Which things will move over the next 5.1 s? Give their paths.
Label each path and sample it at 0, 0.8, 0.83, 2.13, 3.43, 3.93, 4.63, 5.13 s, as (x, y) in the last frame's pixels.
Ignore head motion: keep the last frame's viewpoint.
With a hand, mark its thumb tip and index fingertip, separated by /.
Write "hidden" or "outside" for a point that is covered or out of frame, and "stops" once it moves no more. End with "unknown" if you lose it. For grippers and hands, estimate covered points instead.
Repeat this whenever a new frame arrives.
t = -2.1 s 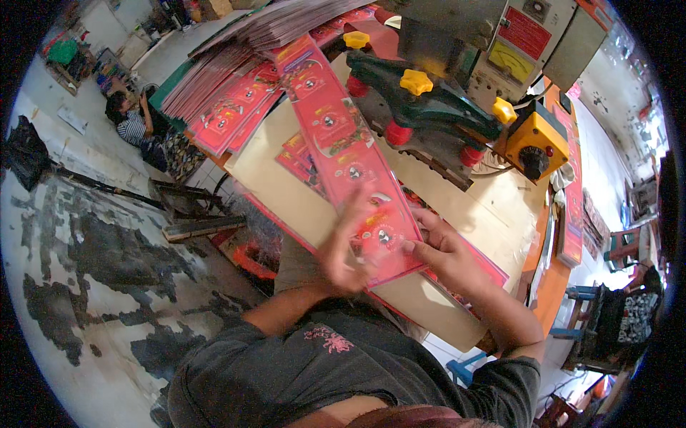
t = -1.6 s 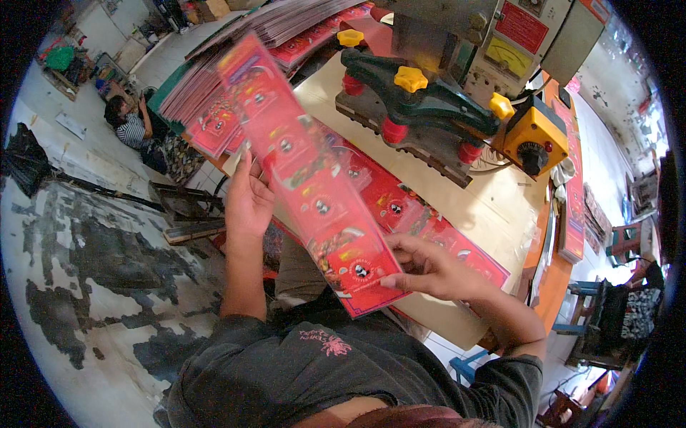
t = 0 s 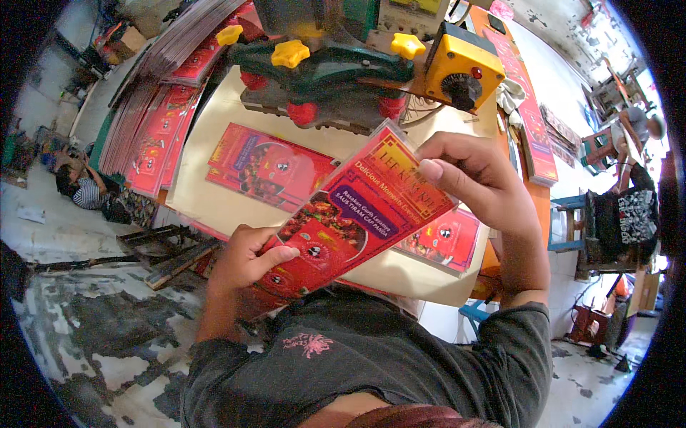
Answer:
long red printed card in clear plastic sleeve: (311, 255) (340, 332) (344, 335) (285, 262) (289, 233) (290, 230) (294, 231) (297, 231)
left hand: (297, 252)/(292, 243) (318, 337)/(329, 329) (318, 338)/(330, 331) (296, 206)/(287, 176) (296, 148)/(302, 135) (293, 149)/(302, 136) stops
right hand: (427, 169)/(417, 168) (378, 351)/(374, 338) (378, 353)/(375, 340) (365, 213)/(391, 226) (378, 230)/(402, 233) (377, 230)/(400, 235) stops

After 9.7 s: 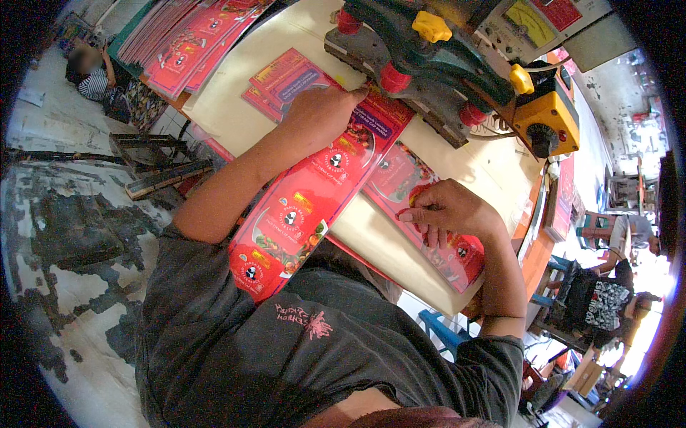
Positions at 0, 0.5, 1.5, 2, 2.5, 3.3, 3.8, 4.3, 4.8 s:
long red printed card in clear plastic sleeve: (317, 187) (317, 186) (316, 187) (315, 186) (315, 186) (311, 187) (305, 187) stops

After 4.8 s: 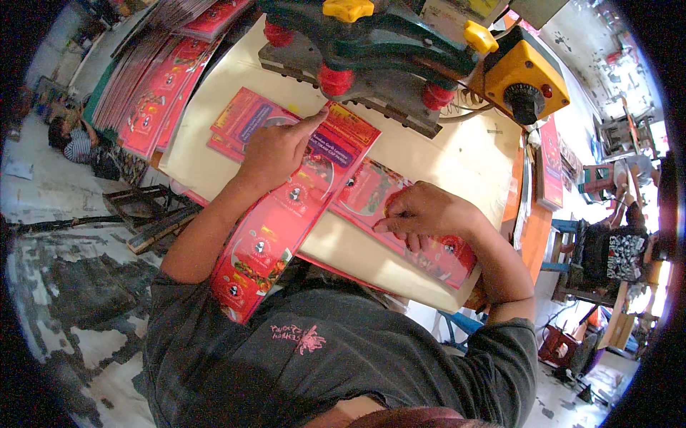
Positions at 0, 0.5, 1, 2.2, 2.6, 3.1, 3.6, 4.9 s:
left hand: (310, 136)/(326, 111) (309, 134)/(327, 110) (308, 136)/(330, 112) (332, 162)/(352, 144) (330, 162)/(352, 143) (332, 164)/(345, 143) (334, 171)/(350, 150) (330, 173)/(347, 150)
right hand: (382, 228)/(409, 236) (386, 225)/(408, 236) (382, 227)/(413, 233) (416, 201)/(421, 195) (416, 203)/(418, 197) (414, 208)/(421, 199) (434, 177)/(436, 161) (431, 182)/(430, 177)

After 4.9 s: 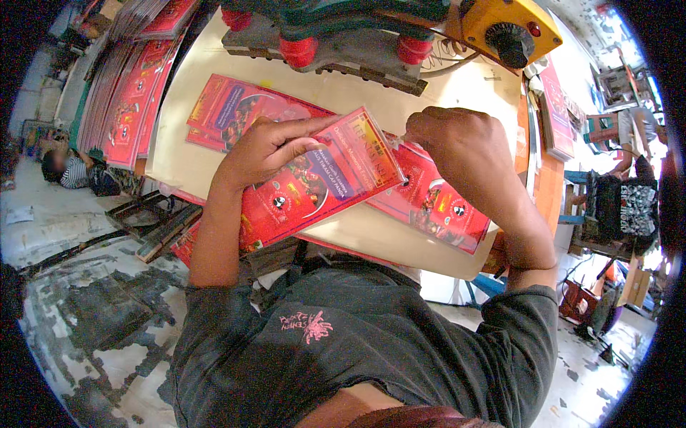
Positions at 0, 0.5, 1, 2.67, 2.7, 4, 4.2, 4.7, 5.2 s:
long red printed card in clear plastic sleeve: (270, 209) (272, 211) (270, 211) (270, 214) (270, 214) (263, 238) (182, 193) (149, 217) (271, 186)
thin clear plastic offcut strip: (390, 137) (463, 103) (401, 220) (371, 308) stops
left hand: (316, 146)/(330, 119) (321, 158)/(335, 132) (317, 155)/(330, 133) (319, 156)/(317, 156) (319, 157)/(316, 156) (278, 204)/(280, 186) (126, 162)/(139, 157) (40, 192)/(48, 173) (134, 141)/(147, 129)
right hand: (427, 140)/(425, 134) (476, 109)/(473, 107) (441, 223)/(427, 215) (413, 222)/(414, 199) (412, 222)/(412, 199) (424, 201)/(419, 199) (418, 201)/(421, 198) (404, 226)/(403, 203) (374, 225)/(352, 180)

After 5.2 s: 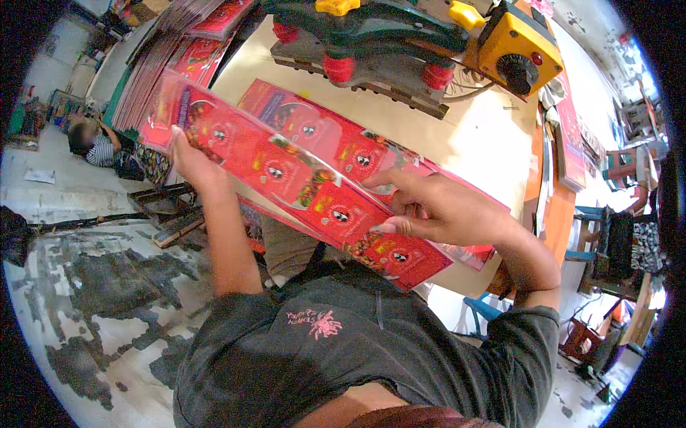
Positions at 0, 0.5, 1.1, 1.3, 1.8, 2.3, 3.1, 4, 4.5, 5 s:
long red printed card in clear plastic sleeve: (300, 186) (318, 192) (370, 178) (378, 172) (373, 171) (363, 172) stops
left hand: (173, 127)/(187, 118) (192, 131)/(203, 124) (225, 116)/(215, 109) (243, 119)/(232, 113) (250, 123)/(233, 109) (247, 126)/(236, 112) (229, 63)/(226, 59) (220, 34)/(226, 34) (218, 32)/(222, 33) (215, 25)/(221, 23)
right hand: (390, 230)/(375, 189) (387, 222)/(378, 195) (455, 197)/(450, 177) (460, 190)/(459, 173) (449, 195)/(439, 160) (449, 198)/(426, 151) (438, 207)/(427, 154) stops

